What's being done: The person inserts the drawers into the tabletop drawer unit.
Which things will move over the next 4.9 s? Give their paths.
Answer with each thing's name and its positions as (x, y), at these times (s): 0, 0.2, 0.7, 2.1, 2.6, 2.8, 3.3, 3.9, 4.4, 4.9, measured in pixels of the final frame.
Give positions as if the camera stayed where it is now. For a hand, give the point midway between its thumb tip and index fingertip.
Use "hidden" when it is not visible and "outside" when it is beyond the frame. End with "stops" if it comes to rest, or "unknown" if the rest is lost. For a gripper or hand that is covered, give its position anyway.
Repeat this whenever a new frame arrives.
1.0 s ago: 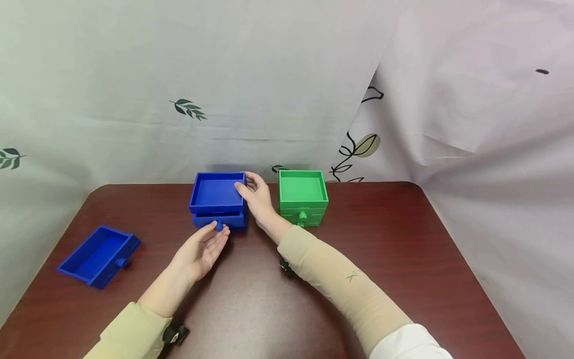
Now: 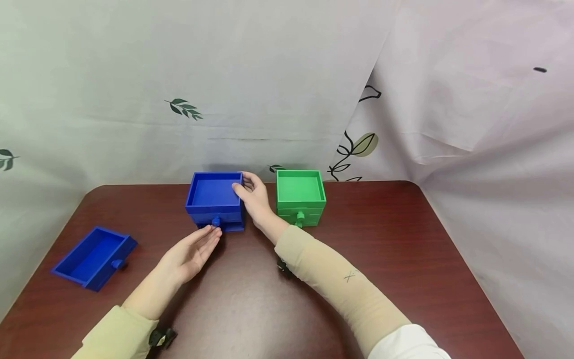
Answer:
blue plastic drawer: (95, 258) (95, 258) (95, 258) (93, 257) (104, 255) (108, 254) (119, 252) (150, 251) (169, 253) (185, 255)
left hand: (203, 229) (193, 235) (157, 253) (107, 257) unknown

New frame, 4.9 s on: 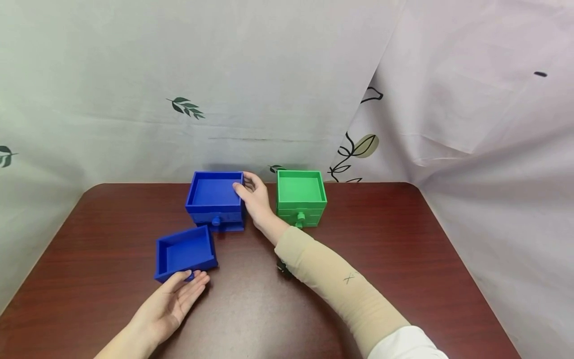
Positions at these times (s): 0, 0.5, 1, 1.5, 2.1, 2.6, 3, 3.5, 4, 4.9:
blue plastic drawer: (186, 254) (201, 254) (213, 249) (215, 245) (216, 245) (217, 245) (217, 244) (218, 238) (218, 235) (218, 229)
left hand: (186, 276) (199, 277) (208, 271) (212, 266) (214, 265) (215, 265) (214, 263) (215, 258) (215, 252) (214, 237)

